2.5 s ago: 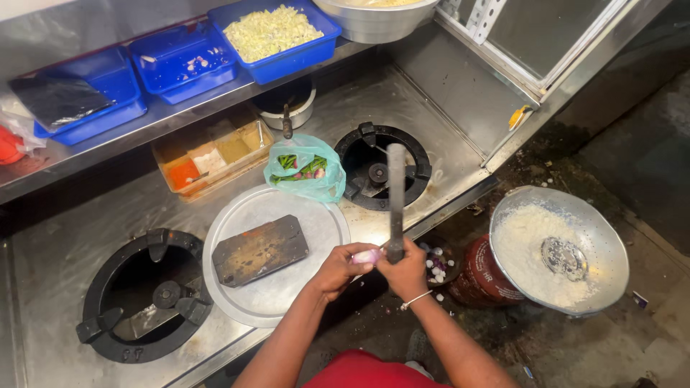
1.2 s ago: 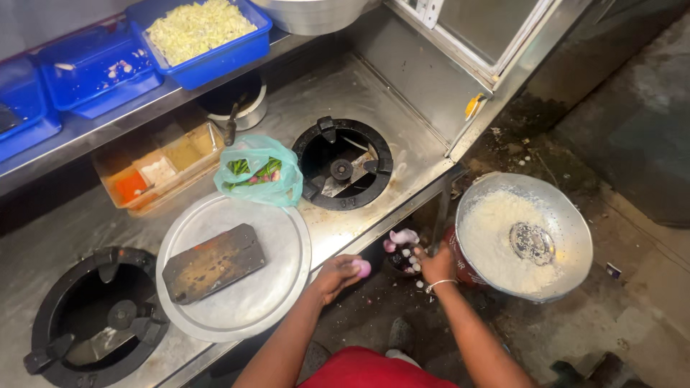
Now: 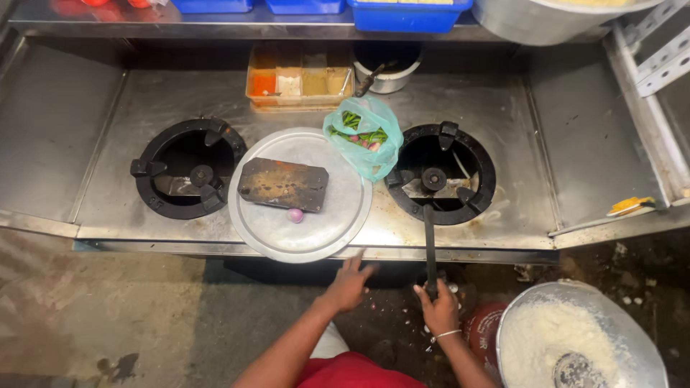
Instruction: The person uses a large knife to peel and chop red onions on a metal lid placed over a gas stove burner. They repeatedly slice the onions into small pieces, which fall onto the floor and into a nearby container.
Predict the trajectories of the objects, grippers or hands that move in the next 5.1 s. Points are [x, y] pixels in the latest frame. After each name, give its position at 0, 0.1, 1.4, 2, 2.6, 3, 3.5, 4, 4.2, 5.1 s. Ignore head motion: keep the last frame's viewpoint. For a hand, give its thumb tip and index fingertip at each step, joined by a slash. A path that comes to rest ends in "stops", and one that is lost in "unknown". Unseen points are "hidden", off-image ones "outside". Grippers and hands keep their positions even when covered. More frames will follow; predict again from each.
large knife: [430, 250] [428, 245] [409, 184] [390, 197] [347, 215] [327, 232] [455, 268] [335, 212] [318, 240] [319, 199]
small pale red onion: hidden hidden [379, 193] [377, 231] [374, 258] [353, 256] [325, 242] [318, 254] [312, 249] [325, 247]
left hand: [371, 294]/[373, 271] [371, 285]/[377, 258] [376, 176]/[389, 185] [350, 210]/[388, 225] [353, 243]/[383, 253] [353, 256]/[359, 247] [334, 252]/[343, 232] [298, 244]/[328, 253] [297, 229]/[320, 242] [329, 243]/[347, 236]
right hand: [416, 288]/[425, 288] [412, 283]/[419, 284] [396, 221]/[392, 229] [387, 248]/[388, 261] [363, 273]/[373, 274] [352, 270]/[368, 281] [418, 299]/[435, 309] [320, 267]/[322, 274] [305, 282]/[306, 286] [331, 240]/[338, 250]

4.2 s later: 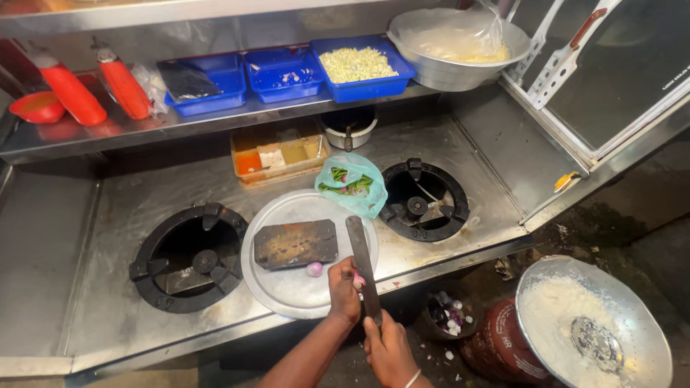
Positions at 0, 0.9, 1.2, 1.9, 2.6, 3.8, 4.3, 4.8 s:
large knife: [363, 269] [353, 235] [371, 240] [390, 249] [384, 252] [372, 225] [382, 226] [352, 240]
small pale red onion: [358, 280] [370, 275] [375, 267] [369, 259] [358, 257] [348, 269] [331, 274] [342, 277]
left hand: [344, 264]/[359, 275] [374, 268]/[383, 260] [366, 261]/[375, 259] [363, 256]/[366, 250] [372, 265]/[361, 245] [337, 264]/[350, 257] [315, 253]/[334, 267] [328, 258]/[344, 269]
right hand: [366, 309]/[364, 316] [376, 265]/[380, 274] [386, 268]/[390, 272] [396, 289]/[403, 291] [381, 277]/[388, 275] [353, 267]/[362, 261] [354, 280]/[362, 275] [347, 288]/[358, 284]

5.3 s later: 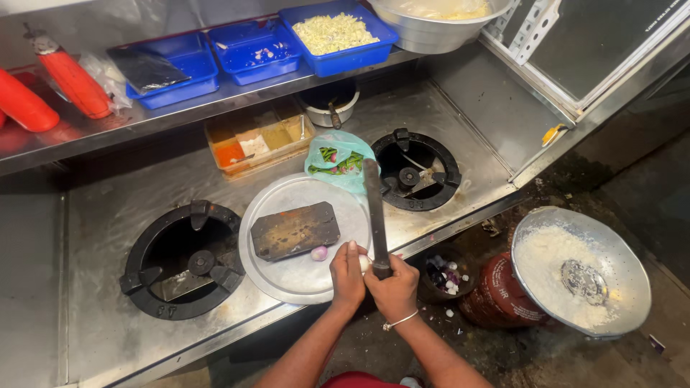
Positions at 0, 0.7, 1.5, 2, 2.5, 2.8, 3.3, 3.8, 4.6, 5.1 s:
large knife: [376, 218] [449, 221] [511, 215] [473, 208] [451, 206] [473, 208] [500, 243] [419, 232] [398, 222] [399, 219]
small pale red onion: [363, 263] [391, 269] [426, 259] [429, 245] [441, 249] [408, 240] [346, 264] [344, 261] [340, 255] [340, 255]
left hand: [351, 245]/[363, 256] [398, 261]/[402, 262] [429, 262]/[430, 246] [431, 245]/[430, 233] [446, 255]/[444, 239] [408, 241]/[404, 232] [353, 266]/[343, 254] [355, 223]/[355, 215] [331, 152]/[332, 156] [327, 145]/[323, 136]
right hand: [370, 266]/[378, 266] [416, 265]/[421, 265] [489, 257]/[496, 260] [466, 249]/[472, 248] [447, 243]/[443, 239] [454, 240]/[457, 239] [488, 269]/[492, 272] [424, 260]/[427, 257] [412, 254]/[410, 245] [410, 248]/[410, 244]

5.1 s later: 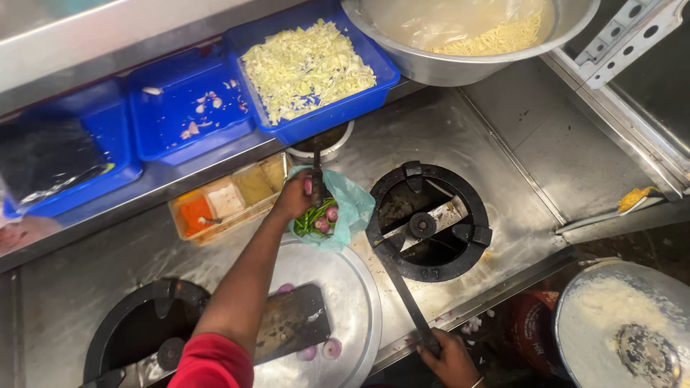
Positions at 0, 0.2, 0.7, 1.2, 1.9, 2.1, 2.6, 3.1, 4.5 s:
large knife: [406, 297] [419, 289] [429, 294] [442, 356] [382, 365] [391, 362] [413, 355] [433, 348] outside
larger red onion: [308, 186] [300, 218] [417, 327] [437, 374] outside [410, 378] [400, 357] [408, 383] outside
left hand: [315, 191]/[311, 178] [292, 208]/[305, 207] [404, 309]/[419, 313] [416, 347]/[437, 350] outside/[413, 372] [397, 376]/[404, 355] [403, 368]/[396, 336] [395, 359]/[416, 369] outside/[372, 370]
right hand: [418, 347]/[419, 335] [417, 337]/[420, 327] [450, 360]/[452, 364] outside outside outside [517, 374]/[548, 363] outside outside

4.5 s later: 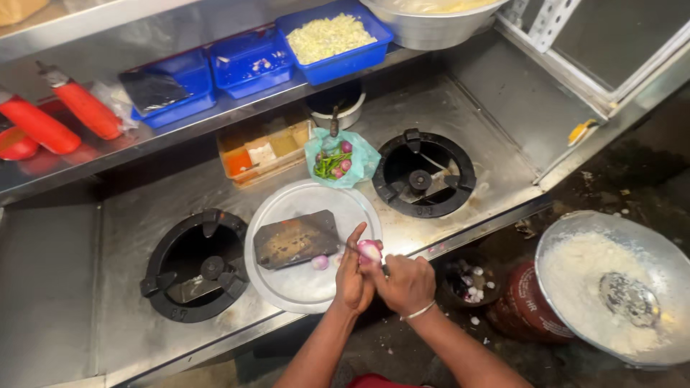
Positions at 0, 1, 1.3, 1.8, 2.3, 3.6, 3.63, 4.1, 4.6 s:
large knife: [347, 244] [352, 223] [375, 201] [313, 231] [362, 224] [478, 229] [493, 227] [461, 226] [359, 208]
larger red onion: [369, 252] [353, 248] [342, 258] [327, 271] [311, 278] [356, 247] [353, 246] [363, 257] [356, 258]
left hand: [350, 247]/[365, 231] [352, 253]/[349, 240] [339, 261]/[343, 247] [315, 249]/[333, 265] [317, 258]/[326, 264] [351, 232]/[359, 242] [349, 230]/[356, 241] [357, 234]/[363, 254] [350, 231]/[362, 260]
right hand: [364, 269]/[390, 279] [372, 264]/[380, 258] [359, 254]/[366, 252] [330, 277]/[338, 271] [332, 268]/[341, 263] [433, 256]/[442, 252] [441, 256]/[450, 253] [440, 264]/[449, 260] [362, 263]/[362, 252]

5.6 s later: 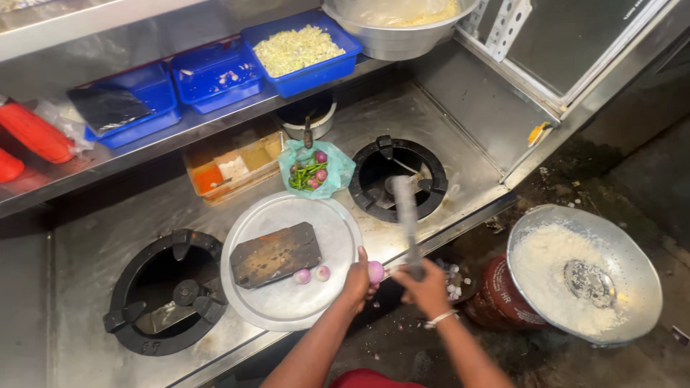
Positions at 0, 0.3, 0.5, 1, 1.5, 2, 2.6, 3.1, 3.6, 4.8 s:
large knife: [408, 224] [370, 235] [349, 231] [381, 203] [354, 186] [369, 179] [380, 199] [350, 201] [345, 208] [383, 283]
larger red onion: [374, 272] [360, 271] [349, 270] [342, 273] stops
unpeeled red onion: hidden hidden hidden hidden hidden hidden hidden [296, 193] [351, 251] [306, 256]
green plastic bag of chillies and onions: [315, 169] [315, 169] [315, 169] [315, 169] [315, 169] [325, 188] [323, 186] [317, 167] stops
left hand: [358, 248]/[375, 273] [346, 264]/[361, 280] [346, 291]/[351, 297] [398, 274]/[393, 270] [326, 194]/[322, 188] [357, 195]/[357, 193] [323, 170]/[319, 165] [284, 180]/[295, 183] [307, 244]/[351, 240] [300, 260]/[296, 245]
right hand: [395, 275]/[402, 270] [363, 268]/[366, 261] [353, 268]/[356, 261] [397, 238]/[402, 229] [352, 226]/[357, 216] [357, 214]/[363, 210] [371, 231]/[384, 220] [353, 236]/[359, 230] [363, 249]/[369, 264] [376, 290]/[400, 291]

